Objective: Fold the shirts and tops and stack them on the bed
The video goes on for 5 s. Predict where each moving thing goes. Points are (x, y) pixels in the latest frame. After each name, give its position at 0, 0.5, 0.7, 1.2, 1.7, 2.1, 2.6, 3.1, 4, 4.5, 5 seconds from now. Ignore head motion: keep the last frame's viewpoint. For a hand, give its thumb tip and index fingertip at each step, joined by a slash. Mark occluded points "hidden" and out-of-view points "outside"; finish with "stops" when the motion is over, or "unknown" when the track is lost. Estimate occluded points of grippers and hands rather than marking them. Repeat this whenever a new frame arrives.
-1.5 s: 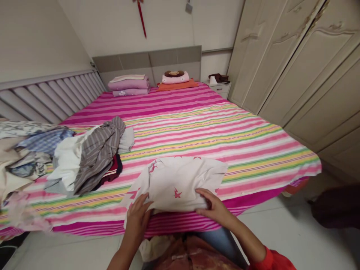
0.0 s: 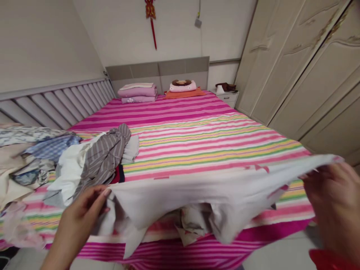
white T-shirt with pink stars: (197, 199) (174, 174) (174, 175) (175, 176) (180, 184) (180, 181) (179, 174) stops
left hand: (110, 196)/(109, 192) (129, 142)/(128, 142) (139, 188)/(136, 184) (133, 205)/(134, 194) (143, 206)/(143, 203) (151, 166)/(157, 168) (176, 164)/(177, 158) (143, 179)/(139, 174) (145, 178)/(141, 173) (146, 179)/(143, 174) (158, 193)/(158, 183)
right hand: (300, 148)/(316, 162) (226, 136)/(233, 129) (237, 185)/(241, 184) (231, 185)/(235, 183) (244, 186)/(245, 183) (217, 165)/(216, 168) (198, 168)/(196, 159) (233, 154)/(233, 155) (197, 179)/(195, 169) (221, 184)/(222, 174) (220, 189)/(218, 178)

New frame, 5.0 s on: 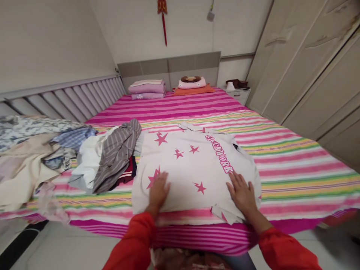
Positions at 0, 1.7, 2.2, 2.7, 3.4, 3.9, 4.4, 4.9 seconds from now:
white T-shirt with pink stars: (188, 168) (188, 169) (191, 159) (182, 150) (183, 147) stops
left hand: (168, 183)/(168, 174) (134, 203)/(134, 196) (121, 179)/(123, 186) (130, 160)/(133, 161) (184, 169)/(184, 163) stops
right hand: (228, 183)/(227, 172) (251, 209)/(251, 217) (261, 168)/(252, 171) (229, 133)/(227, 132) (237, 156)/(238, 157) (230, 143)/(227, 142) (195, 173)/(191, 165) (218, 162)/(214, 155)

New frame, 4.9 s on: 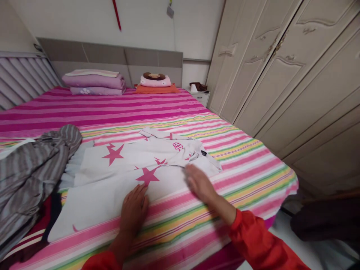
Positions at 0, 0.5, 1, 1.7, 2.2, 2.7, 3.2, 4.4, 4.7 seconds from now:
white T-shirt with pink stars: (143, 169) (143, 169) (145, 172) (150, 191) (150, 187) (150, 187) (150, 187) (146, 191) (146, 192)
left hand: (145, 196)/(147, 187) (148, 198)/(149, 188) (96, 221)/(112, 196) (70, 264)/(94, 227) (160, 206)/(163, 192) (81, 214)/(85, 199) (131, 209)/(133, 195) stops
right hand: (189, 178)/(184, 169) (204, 186)/(192, 177) (210, 173)/(202, 166) (232, 203)/(219, 200) (180, 206)/(176, 193) (217, 180)/(214, 171) (207, 166)/(199, 162) (186, 187)/(185, 188) (162, 219)/(161, 213)

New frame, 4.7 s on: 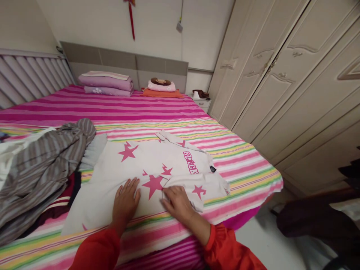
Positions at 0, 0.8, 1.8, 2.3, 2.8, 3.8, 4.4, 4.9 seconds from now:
white T-shirt with pink stars: (151, 175) (153, 176) (154, 174) (154, 174) (154, 174) (154, 175) (155, 172) (157, 181)
left hand: (138, 190)/(139, 180) (137, 190)/(139, 180) (137, 191)/(140, 181) (110, 180)/(112, 173) (150, 165)/(152, 158) (122, 147)/(127, 140) (113, 150)/(114, 151) (101, 176)/(106, 171)
right hand: (164, 197)/(163, 193) (196, 197)/(195, 199) (171, 188)/(169, 175) (181, 174)/(179, 167) (190, 146)/(188, 145) (174, 138)/(172, 138) (192, 133)/(194, 130) (205, 161)/(205, 159)

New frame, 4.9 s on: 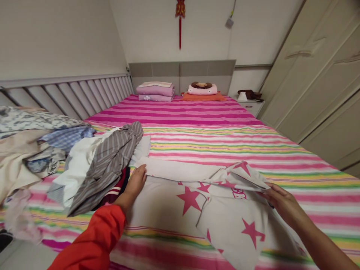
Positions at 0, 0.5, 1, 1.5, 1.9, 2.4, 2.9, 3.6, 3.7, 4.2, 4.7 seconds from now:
left hand: (144, 174)/(148, 169) (151, 178)/(154, 175) (231, 193)/(225, 183) (224, 211)/(222, 204) (209, 174)/(210, 169) (201, 175)/(201, 167) (177, 169)/(176, 161) (195, 207)/(200, 199) (203, 219)/(213, 209) (219, 186)/(217, 187) (210, 177)/(205, 165)
right hand: (261, 188)/(261, 185) (267, 202)/(261, 198) (261, 209)/(260, 213) (259, 227)/(265, 236) (258, 171)/(256, 177) (218, 177)/(218, 167) (242, 177)/(243, 169) (267, 216)/(255, 205) (267, 226)/(254, 215) (261, 199)/(259, 206) (249, 187)/(249, 176)

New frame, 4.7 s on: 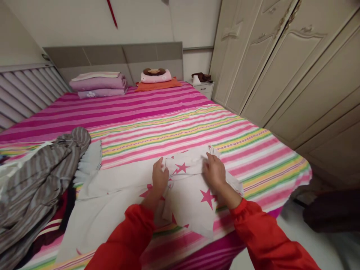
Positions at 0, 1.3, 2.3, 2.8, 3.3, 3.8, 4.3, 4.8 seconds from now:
white T-shirt with pink stars: (155, 191) (157, 192) (128, 202) (134, 198) (132, 197) (132, 197) (132, 197) (135, 198)
left hand: (170, 165)/(164, 156) (177, 183)/(176, 171) unknown
right hand: (202, 162)/(202, 152) (208, 172)/(211, 174) (157, 192)/(156, 184) (173, 202)/(172, 188) (172, 192)/(170, 178) (177, 196)/(174, 182) (175, 197)/(173, 183) (180, 189)/(180, 175)

